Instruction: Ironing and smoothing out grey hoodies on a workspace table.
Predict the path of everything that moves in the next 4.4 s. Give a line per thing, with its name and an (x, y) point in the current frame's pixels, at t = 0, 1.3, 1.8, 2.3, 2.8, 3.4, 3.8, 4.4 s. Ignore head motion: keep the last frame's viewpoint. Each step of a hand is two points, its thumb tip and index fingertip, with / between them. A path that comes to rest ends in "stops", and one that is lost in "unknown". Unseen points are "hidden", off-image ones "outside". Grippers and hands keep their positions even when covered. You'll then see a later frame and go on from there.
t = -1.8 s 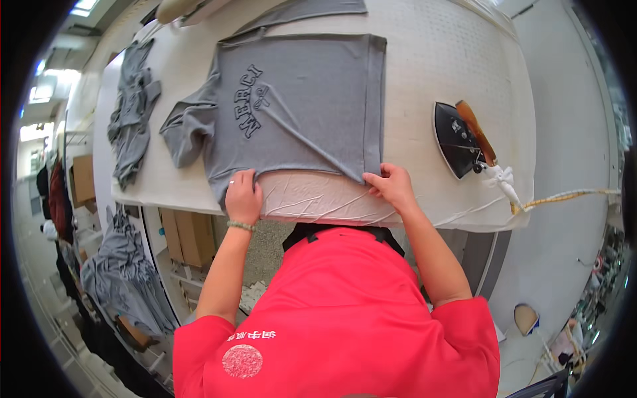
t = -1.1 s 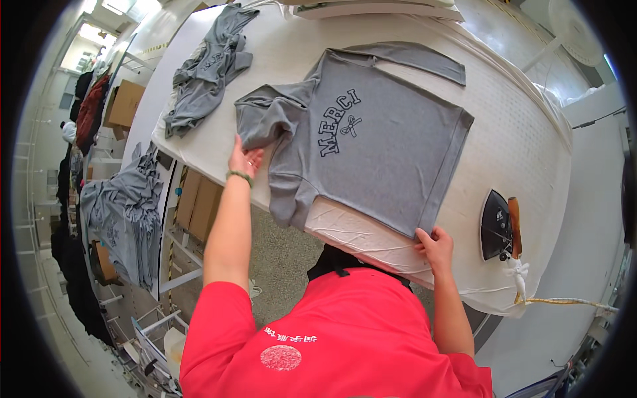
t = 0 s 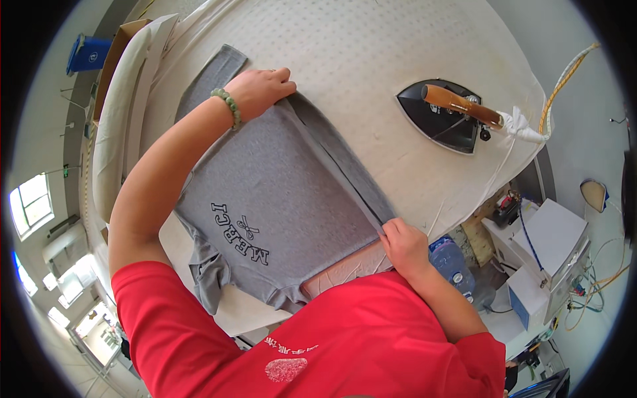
grey MERCI hoodie: (274, 199) (264, 233) (263, 222) (279, 194) (243, 189) (245, 200) (248, 214) (239, 220)
left hand: (273, 99)/(284, 93) (167, 145)/(173, 139) (199, 95)/(205, 84) (279, 79)/(273, 79) (301, 117)/(284, 93) (318, 104)/(290, 82) (368, 170)/(344, 152) (363, 202)/(343, 192)
right hand: (381, 235)/(387, 231) (380, 255)/(385, 252) (385, 254)/(392, 250) (391, 214)/(402, 206) (291, 85)/(299, 75) (388, 213)/(394, 208) (371, 185)/(370, 169) (342, 194)/(341, 182)

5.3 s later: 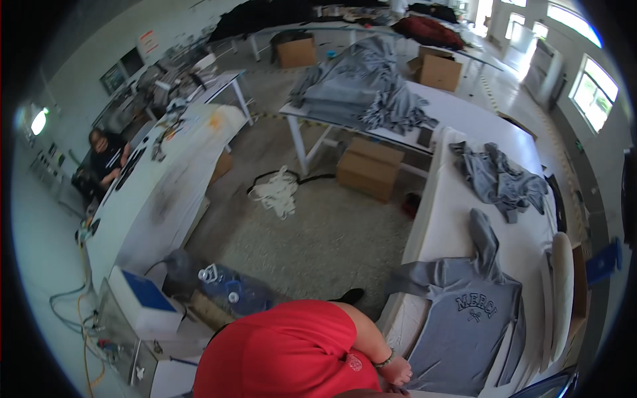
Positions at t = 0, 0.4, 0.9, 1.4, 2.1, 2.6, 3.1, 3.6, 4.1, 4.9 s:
grey MERCI hoodie: (468, 323) (469, 319) (469, 321) (468, 318) (465, 328) (461, 335) (447, 344) (455, 342) (445, 340) (463, 334)
left hand: (390, 386)/(396, 382) (395, 384)/(399, 380) (394, 382)/(397, 379) (435, 302)/(436, 297) (406, 357)/(414, 356) (438, 376)/(449, 379) (475, 379)/(481, 382) (476, 385)/(475, 386) (456, 382)/(463, 386) (409, 385)/(429, 387)
right hand: (413, 385)/(411, 387) (451, 375)/(463, 376) (428, 357)/(446, 359) (429, 357)/(446, 360) (436, 391)/(442, 396) (451, 386)/(453, 390) (390, 373)/(389, 381) (394, 369)/(389, 375) (396, 375)/(391, 380) (395, 378)/(396, 381)

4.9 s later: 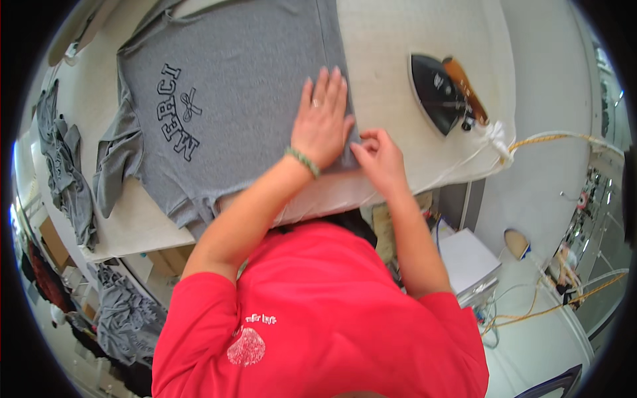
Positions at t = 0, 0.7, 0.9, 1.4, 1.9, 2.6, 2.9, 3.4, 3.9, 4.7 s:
grey MERCI hoodie: (229, 104) (226, 81) (223, 71) (221, 74) (224, 78) (239, 91) (239, 90) (243, 87) (224, 60) (233, 106)
left hand: (352, 118)/(344, 83) (354, 132)/(342, 93) (320, 26)/outside (321, 20)/outside (324, 21)/outside outside outside outside (322, 34)/(321, 3) (354, 191)/(358, 166)
right hand: (349, 152)/(353, 141) (325, 3)/outside outside outside (322, 39)/(334, 13) (302, 15)/outside (305, 10)/outside outside outside (299, 92)/(320, 54)

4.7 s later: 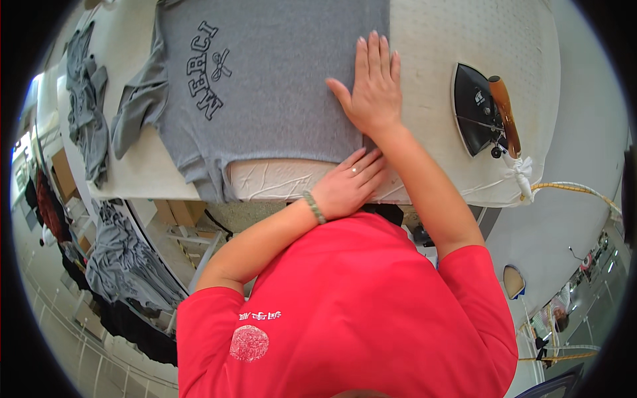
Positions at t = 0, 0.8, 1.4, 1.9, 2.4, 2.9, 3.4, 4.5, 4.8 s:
grey MERCI hoodie: (264, 75) (250, 74) (198, 126) (205, 122) (219, 86) (223, 117) (215, 94) (252, 77) (253, 70)
left hand: (368, 186)/(378, 162) (186, 165)/(189, 171) (191, 155)/(194, 160) (190, 159)/(190, 165) (191, 161)/(189, 168) (188, 160)/(187, 167) (175, 156)/(171, 146) (196, 160)/(193, 158) (195, 159)/(191, 158)
right hand: (335, 74)/(364, 41) (342, 111)/(361, 71) (136, 116)/(135, 116) (163, 110)/(160, 108) (245, 157)/(243, 153) (167, 112)/(167, 111) (220, 156)/(219, 153) (233, 159)/(235, 153) (227, 152)/(230, 145)

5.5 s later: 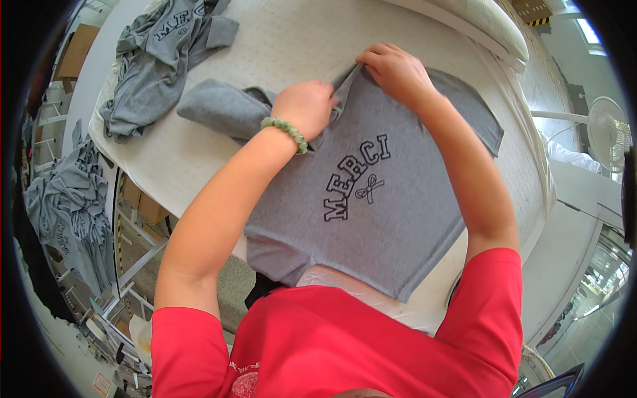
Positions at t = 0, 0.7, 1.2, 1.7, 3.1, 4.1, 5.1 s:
grey MERCI hoodie: (383, 199) (378, 188) (373, 190) stops
left hand: (334, 103)/(323, 101) (304, 96)/(297, 94) (297, 98)/(297, 90) (295, 125)/(293, 117) (311, 86)/(320, 77) (347, 78)/(353, 71) (361, 78)/(358, 71)
right hand: (367, 61)/(364, 56) (360, 62)/(358, 59) (356, 60)/(356, 57) (353, 60)/(356, 57) (355, 58)/(361, 55) (373, 80)/(378, 78) (384, 95)/(387, 77)

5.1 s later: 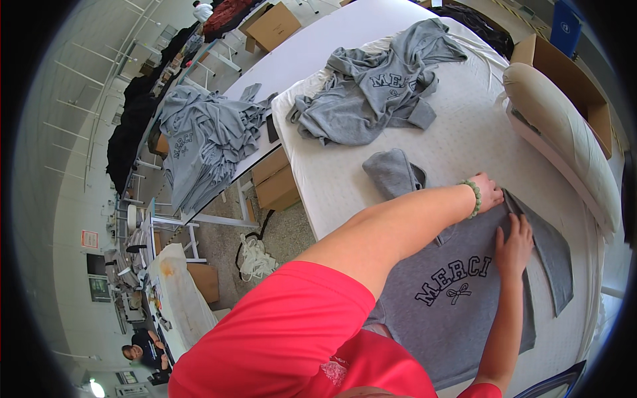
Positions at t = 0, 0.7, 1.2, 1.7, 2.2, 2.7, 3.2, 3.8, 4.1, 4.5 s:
grey MERCI hoodie: (453, 298) (458, 300) (468, 305) (469, 295) (468, 279) (463, 275) (467, 273) (398, 280) (388, 273) (388, 273)
black steam iron with wooden handle: hidden hidden outside (513, 339) (500, 214) (501, 213) (478, 214) (483, 263) (430, 287) (402, 268)
left hand: (496, 207)/(496, 199) (499, 201)/(500, 196) (481, 193)/(499, 192) (477, 190)/(496, 190) (465, 197)/(466, 192) (461, 203)/(453, 201) (450, 196)/(445, 189) (359, 269)/(355, 262) (384, 259)/(396, 246) (375, 254)/(380, 235)
right hand: (505, 228)/(514, 215) (491, 307)/(513, 290) outside (520, 340)/(524, 344) (509, 200)/(517, 218) (512, 199)/(519, 214) (487, 203)/(499, 214) (489, 258)/(502, 261) (438, 291)/(458, 285) (409, 268)/(427, 266)

